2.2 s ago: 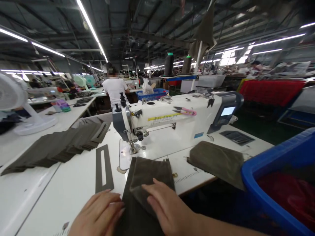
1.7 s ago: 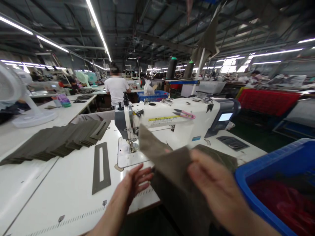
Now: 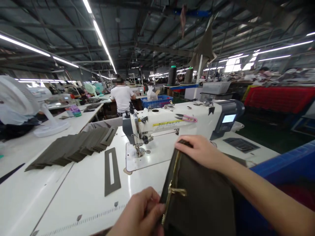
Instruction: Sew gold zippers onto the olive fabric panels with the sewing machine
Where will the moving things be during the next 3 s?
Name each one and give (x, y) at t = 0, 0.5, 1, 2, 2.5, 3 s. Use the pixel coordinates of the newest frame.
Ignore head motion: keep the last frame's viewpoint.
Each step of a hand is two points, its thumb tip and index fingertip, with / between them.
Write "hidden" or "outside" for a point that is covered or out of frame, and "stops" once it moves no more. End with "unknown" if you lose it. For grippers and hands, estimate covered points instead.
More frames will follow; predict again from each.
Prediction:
olive fabric panel with gold zipper: (197, 193) (166, 191) (170, 180) (168, 176) stops
olive slotted fabric strip: (112, 170) (112, 170) (112, 170) (112, 170) (114, 168) (127, 190)
left hand: (166, 199)/(159, 207) (147, 209)/(140, 206) (155, 202)/(149, 167) (153, 197)/(160, 178) (123, 208)/(121, 172) (118, 207)/(127, 183)
right hand: (174, 147)/(175, 154) (143, 162)/(144, 164) (168, 150)/(176, 158) (158, 170)/(152, 160) (155, 173)/(155, 157) (154, 170)/(147, 160)

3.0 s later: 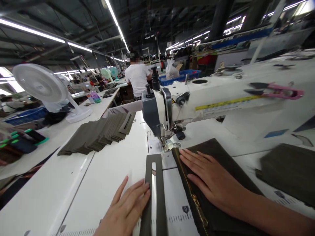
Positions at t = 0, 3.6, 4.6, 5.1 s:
olive fabric panel with gold zipper: (217, 190) hidden (209, 184) (216, 196)
left hand: (144, 218)/(153, 191) (137, 156)/(140, 155) (138, 197)/(154, 179) (149, 172)/(158, 164)

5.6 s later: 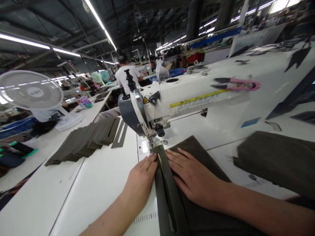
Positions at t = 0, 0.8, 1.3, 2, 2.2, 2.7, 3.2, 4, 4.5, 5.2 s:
olive fabric panel with gold zipper: (197, 187) (194, 165) (194, 179) (186, 169) (183, 162) (179, 154) (179, 154) (183, 164) (181, 159) (180, 158)
olive slotted fabric strip: (167, 190) (161, 170) (167, 185) (164, 176) (163, 170) (159, 164) (159, 164) (161, 174) (161, 168) (157, 162)
left hand: (153, 169)/(160, 164) (151, 172)/(158, 162) (152, 173)/(163, 164) (152, 163)/(160, 156) (151, 157)/(158, 151) (152, 155)/(158, 149) (153, 155)/(157, 149) (153, 155)/(158, 149) (151, 150)/(157, 149) (152, 172)/(159, 163)
right hand: (173, 174)/(159, 160) (162, 170)/(157, 151) (175, 177)/(158, 161) (170, 167)/(155, 154) (167, 163)/(154, 150) (168, 163)/(152, 148) (168, 163)/(153, 149) (167, 162)/(153, 149) (162, 156)/(152, 145) (166, 196)/(162, 194)

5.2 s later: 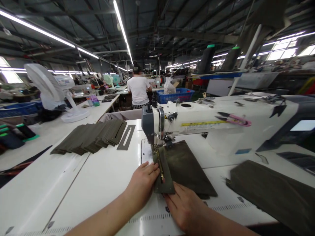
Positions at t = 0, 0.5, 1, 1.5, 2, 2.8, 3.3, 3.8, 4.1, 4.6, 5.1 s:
olive fabric panel with gold zipper: (182, 169) (183, 170) (184, 169) (183, 163) (180, 157) (178, 154) (178, 154) (178, 154) (177, 154) (179, 153) (180, 153)
olive slotted fabric strip: (161, 169) (161, 167) (163, 171) (162, 165) (160, 159) (158, 156) (159, 156) (160, 153) stops
left hand: (155, 177)/(162, 171) (153, 178)/(162, 171) (160, 178)/(163, 172) (160, 168)/(163, 166) (158, 160)/(160, 161) (152, 164)/(158, 161) (150, 164)/(151, 166) (161, 169)/(164, 169) (159, 167)/(162, 170) (158, 168)/(161, 169) (157, 170)/(161, 170)
right hand: (168, 200)/(162, 198) (164, 194)/(160, 190) (166, 196)/(161, 197) (165, 184)/(160, 187) (161, 173)/(158, 176) (164, 162)/(160, 163) (165, 154)/(163, 158) (164, 154)/(162, 157) (165, 153)/(164, 157) (164, 152)/(165, 153) (167, 143)/(166, 148)

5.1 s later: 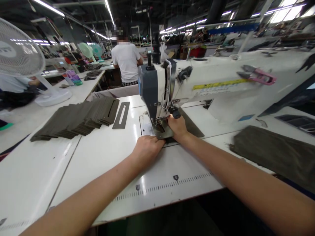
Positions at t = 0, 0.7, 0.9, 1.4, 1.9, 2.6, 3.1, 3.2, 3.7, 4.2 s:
olive fabric panel with gold zipper: (182, 126) (181, 124) (183, 124) (182, 124) (181, 120) stops
left hand: (159, 145)/(163, 145) (160, 150)/(165, 145) (160, 149)/(165, 142) (160, 144)/(165, 142) (159, 135)/(163, 135) (156, 133)/(159, 135) (157, 129)/(159, 133) stops
right hand: (167, 117)/(165, 123) (172, 143)/(164, 140) (171, 145)/(165, 142) (171, 144)/(164, 141) (168, 136)/(163, 135) (165, 131)/(160, 132) (164, 127)/(160, 131) stops

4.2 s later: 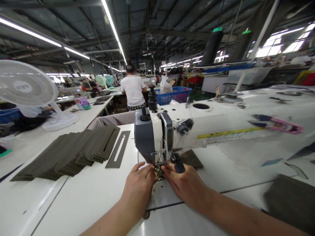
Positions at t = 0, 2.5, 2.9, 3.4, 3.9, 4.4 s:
olive fabric panel with gold zipper: (186, 161) (190, 200) (186, 196) (203, 207) (193, 207) (197, 203)
olive slotted fabric strip: (158, 170) (187, 172) (186, 172) (189, 170) (191, 166) (192, 168)
left hand: (158, 175)/(158, 178) outside/(257, 227) outside/(256, 220) (168, 192)/(172, 189) (154, 176)/(157, 176) (158, 182)/(161, 179)

